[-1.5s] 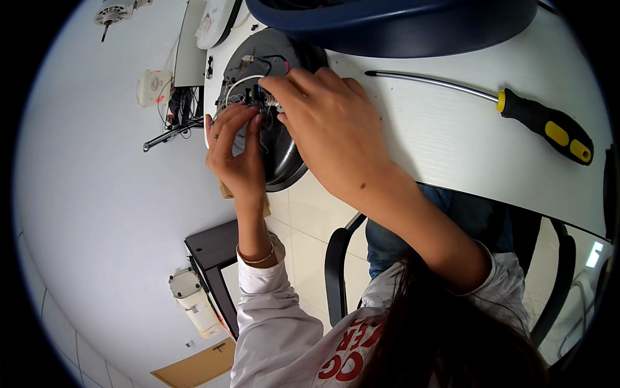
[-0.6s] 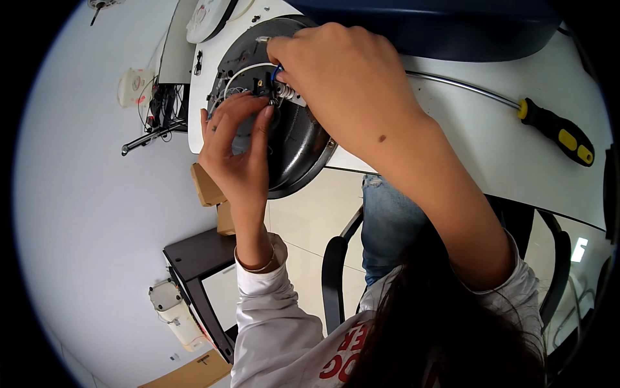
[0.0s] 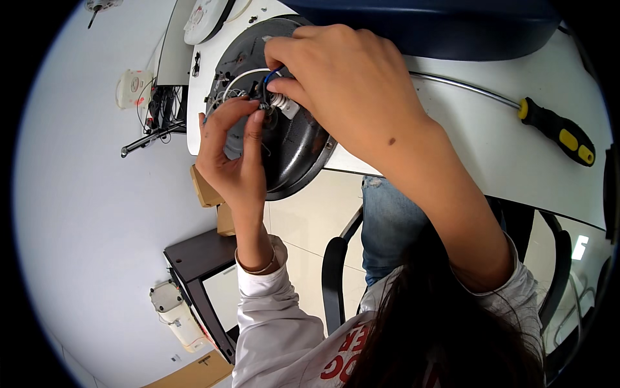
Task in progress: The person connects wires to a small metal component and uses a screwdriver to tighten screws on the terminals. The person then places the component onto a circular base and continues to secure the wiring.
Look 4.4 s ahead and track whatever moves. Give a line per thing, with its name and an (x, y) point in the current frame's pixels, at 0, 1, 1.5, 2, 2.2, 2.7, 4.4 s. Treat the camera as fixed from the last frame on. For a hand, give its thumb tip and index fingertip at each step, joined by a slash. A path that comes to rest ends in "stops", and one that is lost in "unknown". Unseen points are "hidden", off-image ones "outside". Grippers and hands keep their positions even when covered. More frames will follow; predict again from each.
small metal thermostat component with attached leads: (275, 100) (277, 97) (283, 95) (276, 101) (274, 101) (274, 104) (276, 115)
left hand: (255, 113)/(249, 104) (262, 112)/(254, 106) (266, 112)/(259, 106) (266, 112)/(259, 105) (264, 115)/(257, 107) (263, 117)/(255, 108) (259, 122)/(260, 112)
right hand: (303, 81)/(304, 76) (298, 96)/(288, 79) (310, 87)/(296, 70) (298, 96)/(296, 84) (295, 97)/(295, 88) (296, 100)/(292, 91) (291, 107)/(287, 93)

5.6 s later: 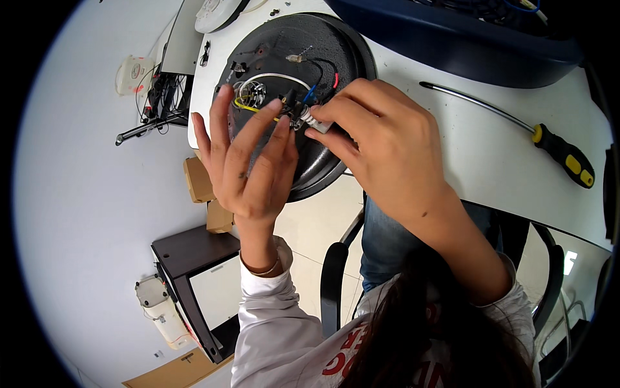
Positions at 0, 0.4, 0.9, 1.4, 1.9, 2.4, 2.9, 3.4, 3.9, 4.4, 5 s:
small metal thermostat component with attached leads: (304, 113) (305, 110) (309, 103) (293, 108) (296, 113) (295, 113) (292, 119) (290, 119) (292, 119) (296, 117) (292, 106)
yellow wire: (248, 108) (254, 108) (234, 112) (240, 97) (242, 99) (246, 98) (246, 104) (245, 104) (245, 107) (249, 106) (255, 90)
left hand: (284, 124)/(288, 119) (282, 129)/(284, 124) (250, 145)/(245, 141) (279, 126)/(276, 120) (285, 130)/(278, 123) (282, 134)/(277, 135) (278, 137)/(275, 136) (276, 141)/(277, 137) (280, 139)/(278, 138) (283, 144)/(280, 133) (291, 136)/(283, 127)
right hand: (325, 134)/(328, 115) (325, 131)/(336, 117) (325, 117)/(332, 105) (309, 122)/(321, 107) (312, 129)/(322, 110) (313, 130)/(319, 113) (308, 135)/(318, 121) (311, 134)/(313, 116) (310, 135)/(318, 119) (315, 138)/(318, 117) (317, 122)/(301, 109)

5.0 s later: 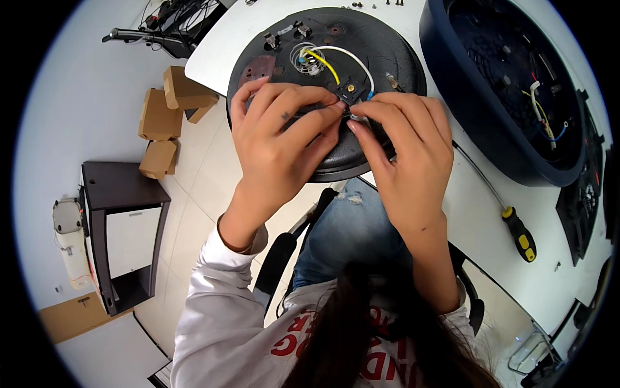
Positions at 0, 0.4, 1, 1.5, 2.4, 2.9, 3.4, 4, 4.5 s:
small metal thermostat component with attached leads: (353, 102) (354, 103) (361, 105) (367, 102) (364, 116) (364, 120) (365, 118) stops
screwdriver with black and yellow handle: (506, 210) (506, 210) (506, 210) (506, 210) (508, 209) (538, 189) (519, 162) (482, 90) (490, 82)
left hand: (330, 124)/(335, 113) (336, 126)/(336, 110) (339, 127)/(343, 111) (356, 125)/(348, 114) (349, 129)/(344, 119) (346, 132)/(342, 121) (349, 133)/(346, 120) (356, 131)/(350, 113) (358, 126)/(350, 112)
right hand: (364, 127)/(366, 111) (359, 122)/(357, 105) (371, 126)/(367, 117) (384, 128)/(374, 114) (514, 240)/(527, 217) (561, 219)/(568, 185) (547, 192)/(547, 157) unknown

